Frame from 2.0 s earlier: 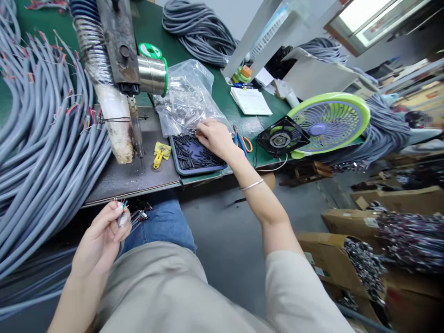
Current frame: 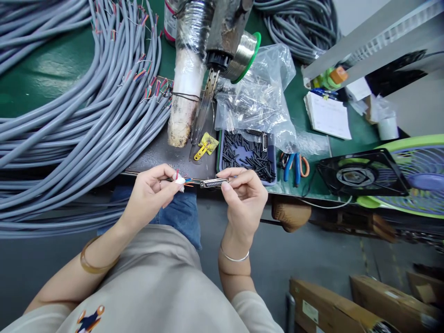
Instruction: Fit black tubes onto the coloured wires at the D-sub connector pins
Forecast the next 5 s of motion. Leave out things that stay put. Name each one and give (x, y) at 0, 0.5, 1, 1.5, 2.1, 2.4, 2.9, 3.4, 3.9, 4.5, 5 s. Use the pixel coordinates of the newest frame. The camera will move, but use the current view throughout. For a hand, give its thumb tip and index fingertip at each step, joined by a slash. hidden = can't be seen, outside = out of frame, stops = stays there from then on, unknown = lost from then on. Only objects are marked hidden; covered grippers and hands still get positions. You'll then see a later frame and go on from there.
grey cable with coloured wire ends: (179, 182) (174, 184) (183, 189) (180, 172) (182, 167) (182, 166) (181, 165) (182, 167) (181, 168) (182, 174) (180, 171)
metal D-sub connector: (214, 183) (212, 185) (200, 180) (193, 167) (194, 165) (195, 163) (194, 163) (194, 165) (193, 168) (194, 172) (191, 167)
left hand: (188, 180)/(178, 186) (182, 186)/(173, 187) (192, 191)/(183, 195) (188, 174)/(180, 178) (188, 169)/(181, 174) (187, 168)/(182, 173) (186, 168)/(179, 173) (188, 168)/(182, 174) (188, 171)/(182, 176) (190, 177)/(182, 181) (187, 172)/(179, 174)
right hand: (220, 181)/(227, 189) (218, 184)/(225, 193) (208, 185)/(211, 192) (201, 182)/(201, 184) (199, 176)/(199, 183) (198, 175)/(197, 181) (197, 174)/(197, 181) (196, 176)/(196, 184) (196, 182)/(194, 184) (197, 185)/(197, 184) (198, 178)/(198, 183)

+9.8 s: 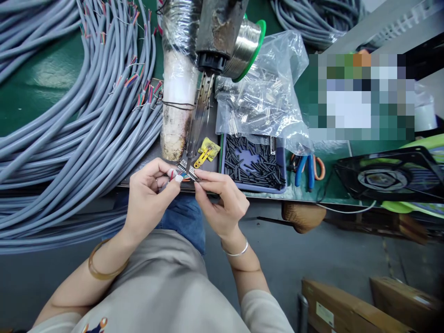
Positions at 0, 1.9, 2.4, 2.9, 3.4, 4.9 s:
strand of solder wire: hidden (223, 152) (207, 164) (265, 178) hidden (235, 159)
left hand: (184, 178)/(176, 181) (188, 183)/(178, 185) (192, 182)/(178, 182) (190, 186)/(174, 187) (191, 188)/(176, 189) (188, 180)/(176, 181)
right hand: (195, 183)/(195, 189) (239, 203)/(234, 197) (199, 187)/(197, 187) (336, 200)/(325, 204) (250, 214)/(258, 204) (194, 189)/(190, 193)

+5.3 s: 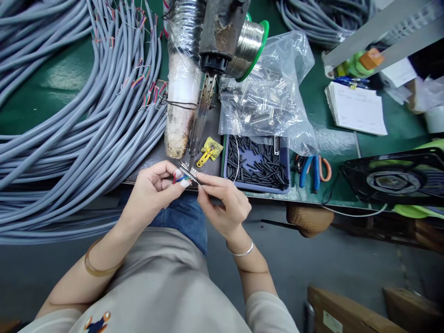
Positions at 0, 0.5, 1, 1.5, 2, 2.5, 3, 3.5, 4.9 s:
grey cable with coloured wire ends: (180, 179) (177, 173) (178, 172) (177, 174) (175, 173) (177, 175) (176, 172) (179, 195) (176, 197)
metal D-sub connector: (190, 174) (186, 169) (188, 168) (186, 170) (185, 167) (185, 170) (186, 166) (196, 185) (196, 193)
left hand: (191, 181)/(179, 183) (190, 176)/(178, 178) (192, 176)/(178, 177) (189, 174)/(179, 179) (189, 177)/(180, 181) (188, 176)/(180, 179) (188, 173)/(180, 176) (195, 196)/(189, 200) (195, 202)/(189, 198)
right hand: (197, 187)/(197, 192) (196, 183)/(194, 192) (194, 185)/(190, 191) (194, 184)/(191, 189) (194, 181)/(192, 187) (195, 181)/(193, 187) (193, 179)/(191, 182) (205, 181)/(206, 186) (208, 193)/(201, 189)

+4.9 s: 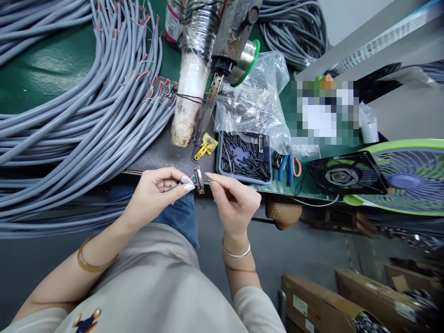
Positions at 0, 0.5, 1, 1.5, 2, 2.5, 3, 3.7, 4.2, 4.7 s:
grey cable with coloured wire ends: (180, 183) (179, 171) (176, 176) (174, 171) (174, 168) (175, 171) (174, 169) (177, 183) (175, 184) (188, 256)
metal D-sub connector: (199, 179) (195, 169) (194, 166) (193, 160) (191, 157) (191, 160) (192, 156) (198, 171) (204, 179) (203, 267)
left hand: (198, 187)/(191, 185) (193, 177)/(185, 174) (192, 175)/(187, 174) (189, 167)/(188, 166) (190, 165)/(187, 165) (191, 168)/(184, 169) (189, 166)/(187, 167) (193, 184)/(192, 185) (188, 190)/(189, 182) (198, 266)/(193, 291)
right hand: (209, 180)/(203, 176) (224, 182)/(229, 175) (214, 179)/(215, 180) (199, 173)/(200, 183) (197, 173)/(197, 181) (199, 174)/(199, 182) (196, 170)/(195, 175) (202, 174)/(203, 177) (206, 183)/(206, 183) (243, 154)/(241, 156)

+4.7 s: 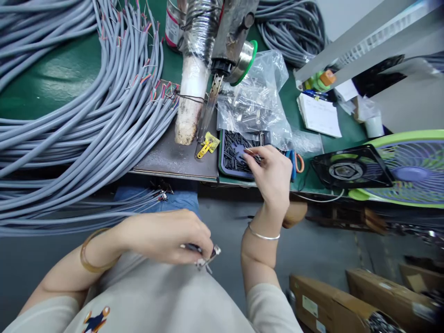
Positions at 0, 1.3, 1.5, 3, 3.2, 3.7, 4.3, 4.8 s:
grey cable with coloured wire ends: (194, 250) (187, 188) (185, 190) (176, 170) stops
metal D-sub connector: (210, 260) (206, 185) hidden (194, 156) stops
small black tube: (247, 151) (203, 180) (196, 190) hidden hidden hidden hidden hidden
strand of solder wire: hidden (213, 156) (213, 156) (213, 156) (213, 156) (213, 156) (228, 164) hidden
left hand: (204, 260)/(201, 282) (199, 189)/(197, 191) (201, 199)/(198, 184) (191, 165)/(189, 167) (191, 162)/(189, 165) (191, 163)/(188, 166) (192, 169)/(186, 170) (191, 164)/(188, 165)
right hand: (245, 152)/(243, 154) (207, 180)/(205, 186) (198, 190)/(194, 193) (203, 168)/(203, 173) (202, 166)/(202, 170) (200, 166)/(200, 167) (235, 180)/(242, 168) (202, 168)/(203, 168)

